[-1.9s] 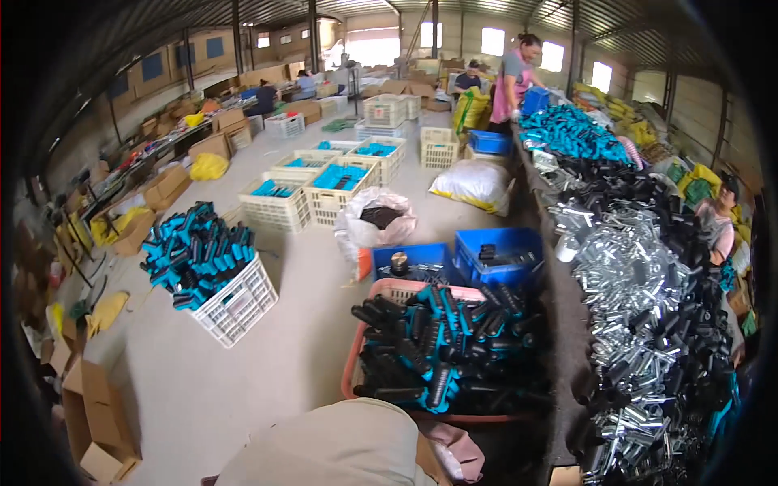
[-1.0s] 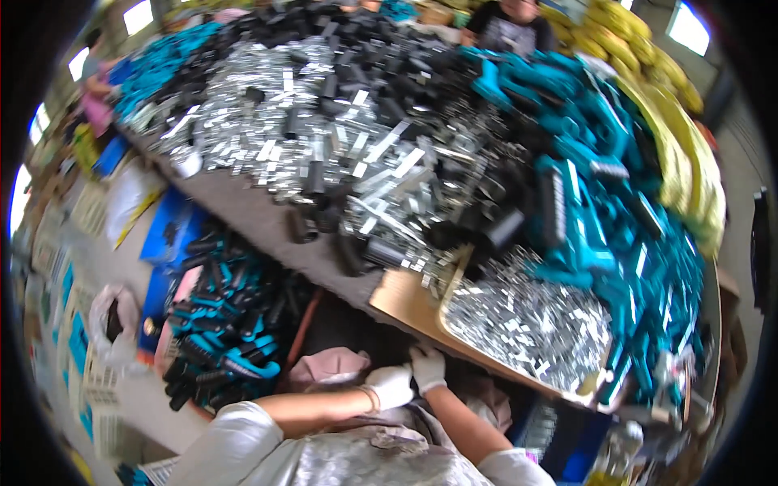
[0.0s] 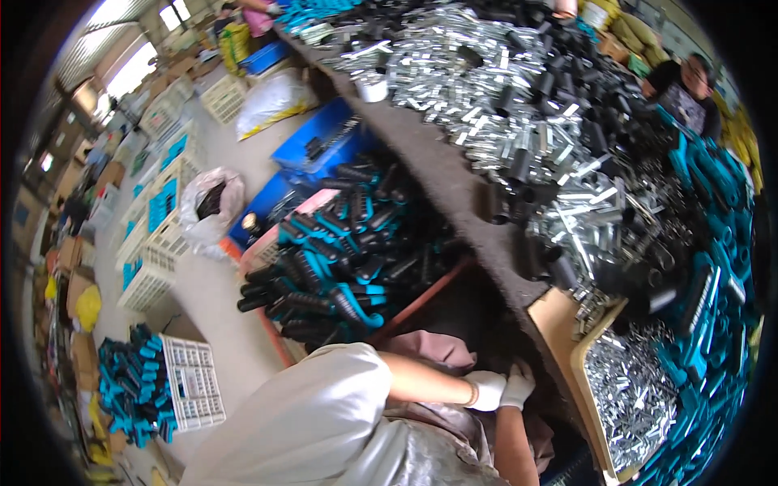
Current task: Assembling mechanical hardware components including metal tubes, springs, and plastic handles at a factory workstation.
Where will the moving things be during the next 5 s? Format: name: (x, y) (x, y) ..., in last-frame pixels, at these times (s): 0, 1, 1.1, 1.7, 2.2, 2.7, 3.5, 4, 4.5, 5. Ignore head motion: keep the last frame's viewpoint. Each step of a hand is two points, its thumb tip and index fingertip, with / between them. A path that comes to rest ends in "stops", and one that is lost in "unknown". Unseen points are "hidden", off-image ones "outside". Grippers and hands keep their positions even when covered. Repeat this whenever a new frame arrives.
teal and black pistol-grip handle: hidden (223, 199) (250, 188) hidden hidden hidden hidden hidden hidden hidden
left hand: (498, 399)/(495, 394) (231, 215)/(223, 184) (241, 196)/(233, 174) unknown
right hand: (512, 365)/(513, 358) (555, 395)/(548, 382) (533, 407)/(535, 391) (498, 371)/(493, 363) (501, 372)/(495, 361) (497, 370)/(490, 362) (491, 368)/(485, 362) stops

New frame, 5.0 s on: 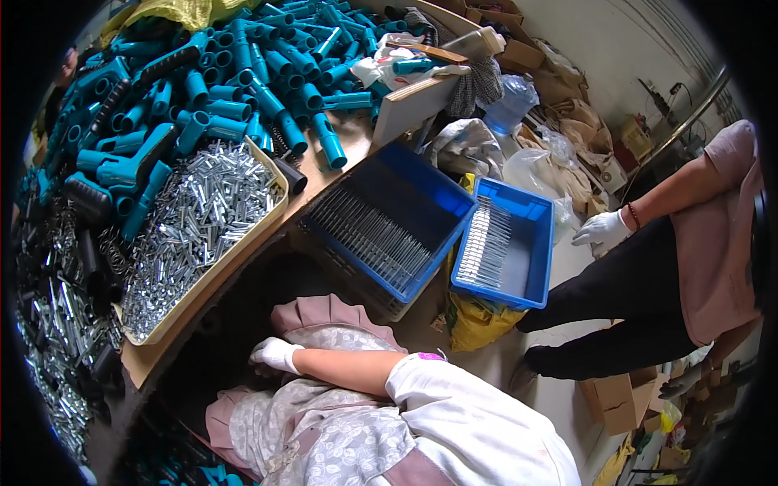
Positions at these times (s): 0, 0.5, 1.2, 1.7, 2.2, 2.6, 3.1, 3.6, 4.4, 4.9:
slotted silver metal tube: hidden hidden hidden hidden hidden hidden hidden hidden (225, 405) (255, 409)
left hand: outside outside outside (188, 433)/(175, 424) (155, 393)/(137, 383) (124, 386)/(113, 380) (80, 325)/(76, 319) (96, 339)/(85, 323) (198, 425)/(196, 416) (302, 425)/(268, 389)
right hand: (251, 358)/(248, 364) (266, 358)/(266, 361) (269, 352)/(265, 359) (267, 360)/(261, 368) (252, 372)/(246, 378) (182, 378)/(175, 381) (172, 392)/(173, 395) (156, 375)/(165, 388) (257, 404)/(235, 385) (280, 405)/(282, 420)

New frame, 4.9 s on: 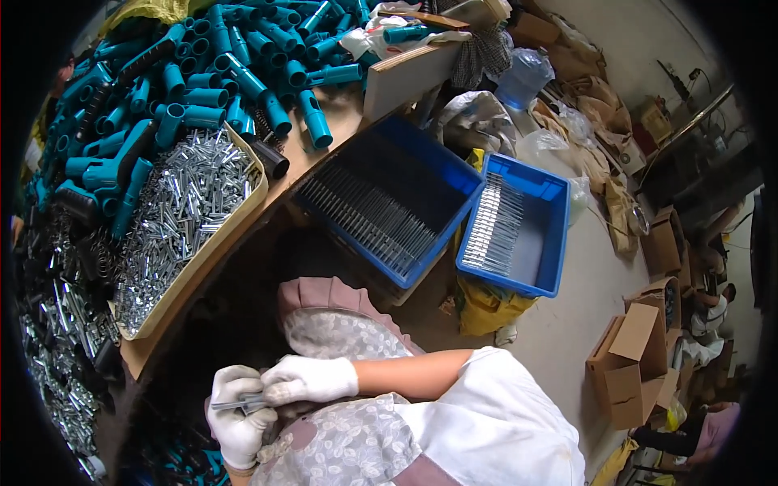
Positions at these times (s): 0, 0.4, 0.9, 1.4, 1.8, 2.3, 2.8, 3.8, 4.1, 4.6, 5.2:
slotted silver metal tube: (241, 402) (249, 374) (269, 360) (260, 368) (225, 358) (184, 381) (169, 389) (205, 412) (207, 420) (218, 419) (236, 424)
metal plunger with needle rod: hidden hidden hidden hidden (519, 168) (236, 380) (231, 397) (245, 335) (236, 353) (236, 374) (235, 390)
left hand: (283, 421)/(255, 381) (229, 384)/(224, 372) (250, 373)/(245, 360) (242, 382)/(237, 368) (220, 385)/(219, 375) (212, 407)/(204, 384) (183, 412)/(186, 394) (218, 420)/(199, 405) (216, 429)/(200, 416) (228, 426)/(210, 408) (251, 431)/(229, 414)
right hand: (264, 399)/(270, 412) (501, 174)/(493, 177) (497, 196)/(493, 195) (497, 193)/(496, 194) (535, 160)/(537, 157) (231, 384)/(226, 379) (237, 405)/(224, 393) (255, 321)/(254, 324) (241, 343)/(241, 342) (238, 386)/(234, 380) (219, 385)/(220, 368)

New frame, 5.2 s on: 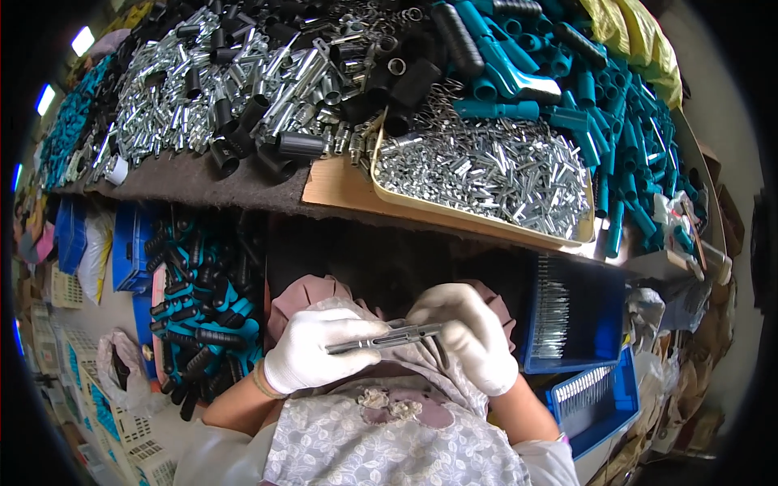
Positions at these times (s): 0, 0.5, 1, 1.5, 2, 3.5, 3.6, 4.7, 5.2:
slotted silver metal tube: (371, 341) (375, 317) (325, 280) (313, 265) (305, 261) (411, 325) (412, 326) (400, 316) (400, 315)
metal plunger with needle rod: (425, 329) (407, 301) hidden hidden hidden hidden hidden hidden hidden
dark coil spring: hidden hidden hidden hidden outside (460, 321) (455, 323) (442, 308) (446, 306)
left hand: (374, 358)/(379, 330) (377, 329)/(376, 305) (328, 295)/(327, 273) (310, 277)/(313, 254) (312, 273)/(306, 252) (410, 348)/(417, 299) (413, 352)/(420, 297) (398, 333)/(400, 305) (400, 333)/(403, 305)
right hand: (447, 324)/(427, 299) (421, 289)/(395, 284) (377, 208)/(372, 200) (342, 16)/(347, 18) outside (471, 317)/(457, 308) (466, 319)/(452, 311) (490, 317)/(477, 297) (627, 238)/(637, 234)

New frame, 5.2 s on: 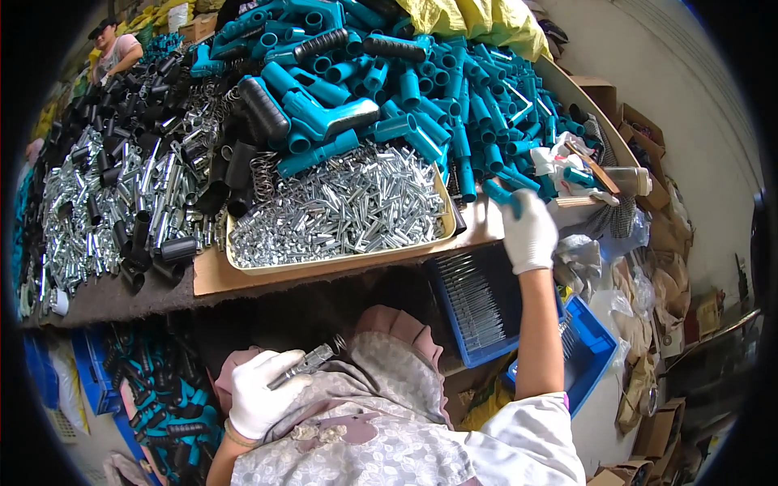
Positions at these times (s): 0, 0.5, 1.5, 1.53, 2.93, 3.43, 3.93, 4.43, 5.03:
slotted silver metal tube: (301, 366) (295, 366) (297, 402) (297, 402) hidden hidden hidden hidden hidden
teal slotted plastic sleeve: (503, 198) (521, 205) (325, 390) (326, 391) (324, 362) (303, 360) (304, 363) (290, 380) (305, 388)
small silver metal pin: hidden hidden hidden hidden (380, 218) (333, 278) (334, 347) (309, 371) hidden
left hand: (309, 381)/(299, 356) (296, 380)/(288, 356) (325, 413)/(322, 377) (325, 412)/(323, 376) (339, 385)/(329, 345) (319, 383)/(308, 345) (307, 388)/(297, 357) (310, 393)/(300, 362) (310, 407)/(306, 375)
right hand: (508, 204)/(519, 196) (510, 206)/(515, 195) (350, 391)/(336, 368) (350, 392)/(336, 367) (357, 221)/(355, 209) (348, 279)/(341, 271) (342, 348)/(337, 343) (326, 377)/(317, 368) (328, 393)/(329, 369)

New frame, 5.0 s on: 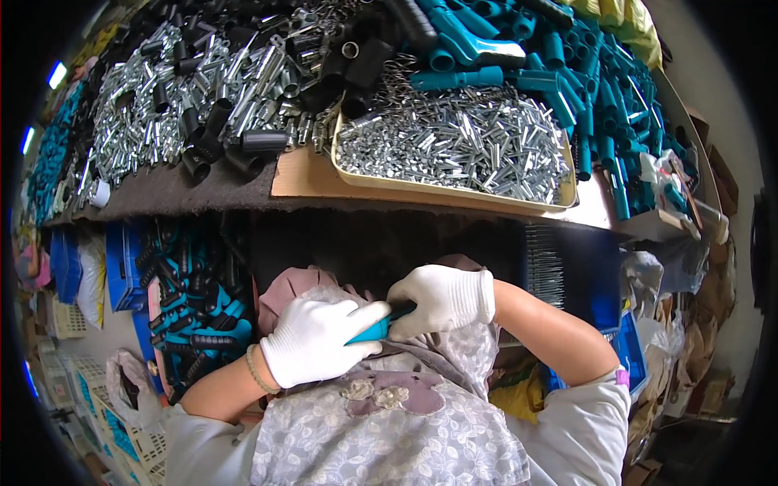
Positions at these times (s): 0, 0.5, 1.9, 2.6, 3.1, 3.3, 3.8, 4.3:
slotted silver metal tube: hidden (120, 273) hidden (255, 256) hidden hidden hidden hidden
teal slotted plastic sleeve: (379, 326) (303, 276) (312, 291) (350, 280) (373, 298) (367, 305) (371, 290) (346, 290)
left hand: (371, 346)/(379, 310) (102, 309)/(94, 132) (263, 232)/(291, 212) (236, 258)/(243, 214) (348, 326)/(360, 281) (367, 325)/(372, 286) (365, 318)/(354, 282) (347, 309)/(344, 234)
right hand: (396, 336)/(400, 309) (315, 323)/(305, 244) (327, 314)/(324, 265) (377, 320)/(351, 275) (367, 317)/(380, 287) (394, 299)/(398, 274) (392, 155)/(402, 152) (361, 279)/(363, 264)

